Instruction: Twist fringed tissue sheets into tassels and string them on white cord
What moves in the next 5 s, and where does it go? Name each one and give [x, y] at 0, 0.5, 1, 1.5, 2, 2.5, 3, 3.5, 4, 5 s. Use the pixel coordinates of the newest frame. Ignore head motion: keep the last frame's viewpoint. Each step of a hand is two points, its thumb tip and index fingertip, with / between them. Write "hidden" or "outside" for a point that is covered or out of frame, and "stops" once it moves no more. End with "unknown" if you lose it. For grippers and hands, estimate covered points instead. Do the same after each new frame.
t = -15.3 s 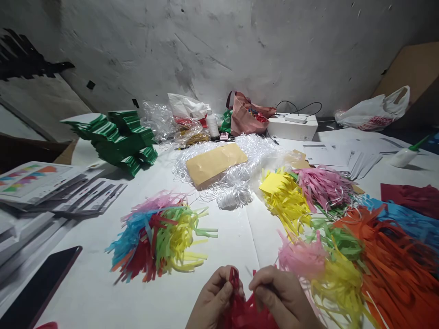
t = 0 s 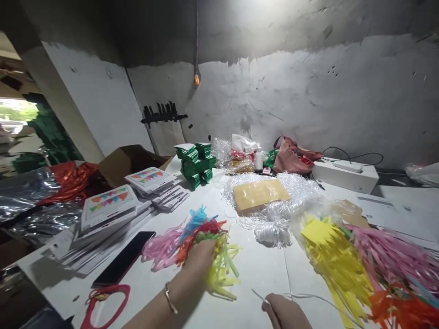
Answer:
yellow tissue tassel: [222, 269] [272, 293] [280, 301] [290, 319] outside outside [292, 309] [293, 308] [288, 306] outside
green tissue tassel: [204, 239] [204, 239] [222, 256] [220, 254] [220, 254] [220, 254] [220, 254] [220, 254] [220, 254] [213, 252]
white cord: hidden [314, 296] [303, 306] [329, 302] [345, 314] [296, 280] [323, 293] [324, 294] [322, 293] [298, 313]
left hand: [225, 248]/[222, 245] [256, 274]/[258, 260] [238, 238]/[237, 230] [273, 299]/[277, 302] [287, 298]/[287, 306] [287, 302]/[284, 308] [278, 308]/[274, 312] [279, 309]/[276, 315] [281, 296]/[278, 305] [247, 240]/[246, 236]

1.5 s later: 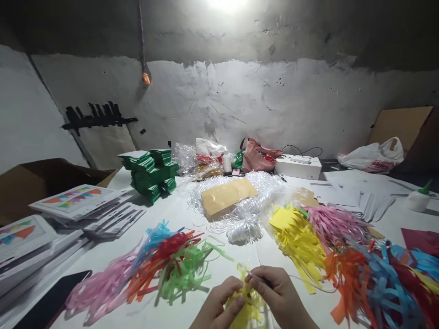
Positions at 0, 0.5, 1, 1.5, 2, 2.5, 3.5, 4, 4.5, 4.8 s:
yellow tissue tassel: [247, 303] [261, 325] [259, 314] [254, 305] [255, 306] [250, 306] [259, 255] stops
green tissue tassel: [184, 271] [184, 271] [184, 271] [184, 271] [184, 271] [184, 271] [178, 271] [237, 256] [248, 284] [249, 273]
white cord: [292, 277] [303, 282] [264, 269] [288, 272] [288, 272] [288, 273] [267, 300] [285, 296] [303, 292] [315, 290]
left hand: [243, 297]/[250, 298] [255, 288]/[258, 298] [256, 294]/[256, 301] [249, 304]/[248, 311] [250, 304]/[250, 312] [251, 290]/[250, 301] [217, 245]/[216, 241] [252, 279]/[247, 281] [226, 265]/[224, 268] [226, 265]/[228, 257]
right hand: [251, 277]/[248, 290] [258, 273]/[258, 287] [261, 263]/[256, 264] [249, 279]/[249, 287] [249, 287]/[253, 291] [253, 281]/[251, 284] [263, 271]/[270, 299] unknown

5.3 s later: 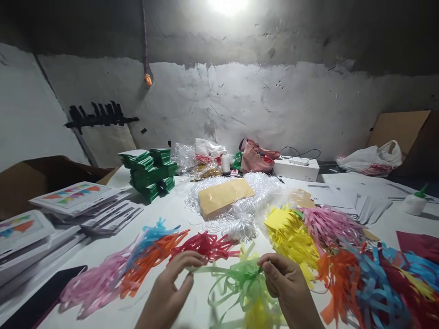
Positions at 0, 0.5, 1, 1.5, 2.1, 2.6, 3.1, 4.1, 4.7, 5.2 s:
green tissue tassel: [241, 283] [248, 302] [239, 298] [248, 304] [245, 308] [248, 310] [244, 309] [241, 312] [243, 309] [347, 244]
white cord: [312, 291] [313, 291] [282, 270] [280, 269] [277, 266] [278, 268] [279, 267] [276, 268] [236, 268] [275, 249]
left hand: [197, 274]/[204, 272] [253, 281]/[253, 289] [237, 278]/[242, 280] [246, 299]/[255, 300] [245, 287]/[251, 297] [246, 290]/[253, 301] [245, 281]/[251, 293] [242, 285]/[249, 282] [210, 244]/[207, 253] [211, 232]/[208, 239]
right hand: [263, 263]/[256, 269] [262, 263]/[254, 258] [250, 278]/[246, 272] [242, 281]/[240, 286] [247, 276]/[245, 273] [245, 284]/[245, 284] [249, 274]/[247, 271] [244, 287]/[240, 273] [259, 296]/[245, 277] [351, 257]/[338, 234]

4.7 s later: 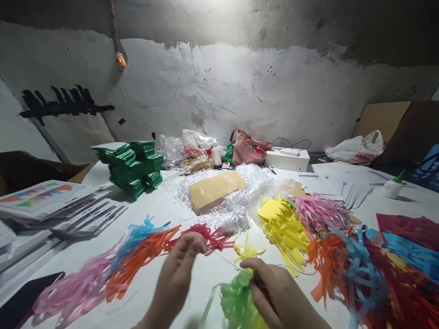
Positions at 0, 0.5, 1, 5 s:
yellow tissue tassel: [247, 250] [247, 250] [259, 287] [301, 266]
green tissue tassel: [237, 300] [335, 230] [347, 237] [347, 237]
red tissue tassel: [204, 238] [204, 238] [204, 238] [210, 229]
white cord: [230, 262] [269, 241] [319, 253] hidden
left hand: [200, 241]/[198, 249] [200, 229]/[197, 236] [243, 255]/[241, 264] [201, 231]/[204, 238]
right hand: [254, 288]/[239, 270] [341, 242]/[329, 221] [253, 252]/[257, 260] unknown

